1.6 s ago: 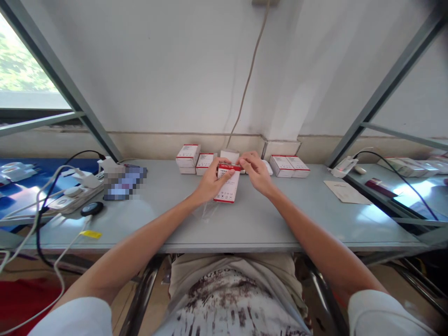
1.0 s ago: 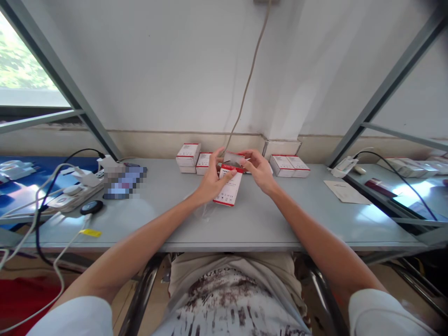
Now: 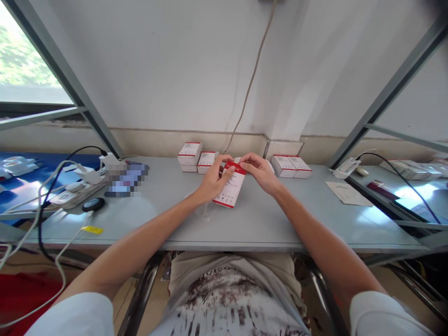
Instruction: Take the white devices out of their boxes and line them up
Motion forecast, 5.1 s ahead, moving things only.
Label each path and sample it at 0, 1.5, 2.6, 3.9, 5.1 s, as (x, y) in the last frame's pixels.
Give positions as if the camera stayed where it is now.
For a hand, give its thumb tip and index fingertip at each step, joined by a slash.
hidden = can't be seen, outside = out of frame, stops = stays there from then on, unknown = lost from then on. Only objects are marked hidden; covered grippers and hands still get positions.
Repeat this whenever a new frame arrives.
red and white box: (230, 185) (232, 157) (298, 156) (303, 158) (303, 158)
white device: hidden (266, 167) (266, 167) (263, 165) (266, 177)
left hand: (235, 167)/(234, 162) (227, 159)/(218, 151) (222, 162)/(221, 153) (225, 182)/(216, 186) (226, 185)/(219, 187)
right hand: (241, 164)/(241, 166) (236, 172)/(238, 151) (297, 159)/(306, 155) (262, 167)/(258, 163) (262, 169)/(265, 164)

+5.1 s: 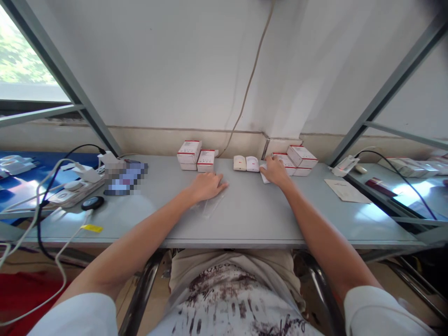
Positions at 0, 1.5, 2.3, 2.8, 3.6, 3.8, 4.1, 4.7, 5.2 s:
white device: (265, 175) (245, 170) (243, 166) (233, 153) (227, 177) (233, 166) (232, 156) (238, 162) (242, 154)
clear plastic bag: (212, 198) (223, 189) (232, 174) (222, 177) (229, 177) (236, 168) (235, 158) (237, 166) (242, 158)
left hand: (226, 184)/(219, 185) (235, 174)/(233, 176) (237, 176)/(238, 163) (229, 156)/(234, 162) (228, 159)/(241, 176) (230, 161)/(241, 175) (229, 159)/(232, 162) (238, 178)/(237, 160) (199, 150)/(185, 136)
right hand: (262, 167)/(264, 163) (244, 159)/(251, 162) (244, 156)/(244, 162) (245, 152)/(243, 151) (241, 159)/(239, 166) (252, 150)/(248, 158) (251, 149)/(252, 148) (247, 151)/(246, 168) (253, 149)/(250, 159)

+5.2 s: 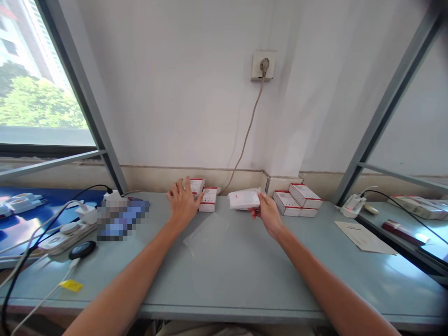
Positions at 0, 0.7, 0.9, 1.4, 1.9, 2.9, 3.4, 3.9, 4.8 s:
red and white box: (195, 187) (219, 198) (224, 201) (233, 205) (233, 205) (237, 223) (238, 225) (238, 224) (230, 203)
left hand: (203, 190)/(190, 176) (211, 204)/(217, 184) (214, 208)/(223, 188) (227, 217)/(230, 195) (242, 222)/(228, 193) (240, 216)/(240, 201) (241, 216)/(232, 191) (233, 208)/(237, 201) (220, 193)/(214, 194)
right hand: (255, 190)/(253, 198) (262, 187)/(261, 194) (262, 187)/(261, 195) (255, 192)/(252, 192) (247, 197)/(248, 192) (248, 202)/(244, 206) (245, 202)/(249, 188) (245, 203)/(241, 203) (227, 226)/(235, 191)

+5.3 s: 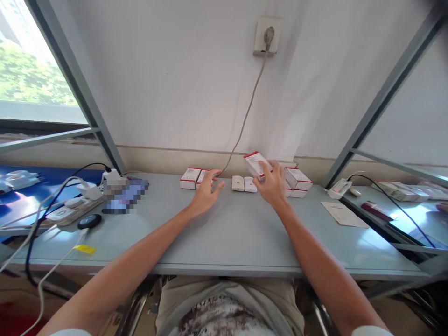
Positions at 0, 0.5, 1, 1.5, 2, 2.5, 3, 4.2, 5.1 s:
red and white box: (257, 165) (281, 175) (283, 178) stops
white device: (250, 185) (250, 185) (248, 183) (251, 189) (251, 189) (248, 196) (247, 191) (245, 190) (241, 187)
clear plastic bag: hidden hidden hidden hidden (215, 211) (219, 206) (225, 199) (227, 195) (232, 192)
left hand: (224, 181)/(222, 172) (221, 183)/(223, 176) (210, 177)/(208, 175) (223, 203)/(211, 205) (228, 205)/(229, 204) (227, 201)/(222, 205) (231, 192)/(230, 194) (229, 192)/(232, 193) (236, 197)/(235, 184)
right hand: (257, 176)/(259, 164) (277, 177)/(281, 173) (249, 187)/(248, 176) (252, 186)/(254, 179) (249, 186)/(257, 179) (248, 185)/(252, 187) (247, 181)/(250, 184) (246, 183)/(247, 187) (242, 176)/(248, 183)

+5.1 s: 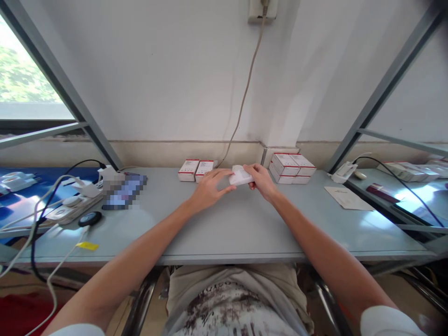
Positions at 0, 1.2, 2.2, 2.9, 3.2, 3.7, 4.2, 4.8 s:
red and white box: (204, 170) (204, 170) (204, 170) (204, 170) (208, 170) (212, 173) (224, 172) (225, 171)
white device: (241, 176) (231, 188) (226, 170) (248, 166) (249, 166) (250, 165) (253, 167) hidden
clear plastic bag: (232, 182) (232, 185) (230, 165) (249, 165) (250, 165) (251, 164) (254, 165) hidden
left hand: (236, 186)/(235, 174) (227, 171)/(240, 190) (227, 173)/(226, 163) (218, 180)/(212, 166) (222, 180)/(216, 171) (213, 184)/(210, 167) (216, 184)/(222, 164) (217, 186)/(220, 165)
right hand: (242, 164)/(248, 172) (243, 165)/(245, 171) (236, 169)/(239, 177) (260, 159)/(258, 168) (261, 158)/(260, 167) (262, 156)/(262, 167) (264, 153)/(265, 166) (251, 159)/(245, 164)

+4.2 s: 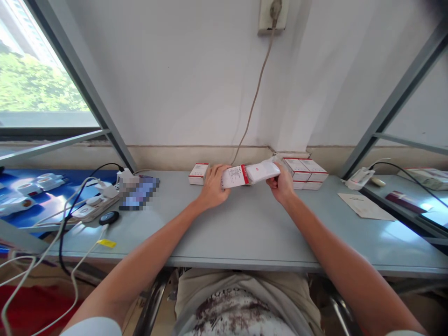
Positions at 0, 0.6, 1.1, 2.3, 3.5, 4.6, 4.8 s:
red and white box: (234, 176) (235, 176) (238, 176) (234, 189) (235, 174) (312, 159) (312, 159)
left hand: (226, 188)/(232, 168) (226, 190)/(230, 169) (237, 189)/(232, 170) (234, 177)/(233, 178) (222, 166)/(221, 171) (208, 178)/(202, 170) (206, 178)/(203, 173)
right hand: (274, 158)/(275, 171) (261, 164)/(255, 169) (249, 172)/(261, 164) (247, 177)/(240, 177) (241, 187)/(240, 169) (313, 164)/(321, 158) (311, 162)/(326, 156)

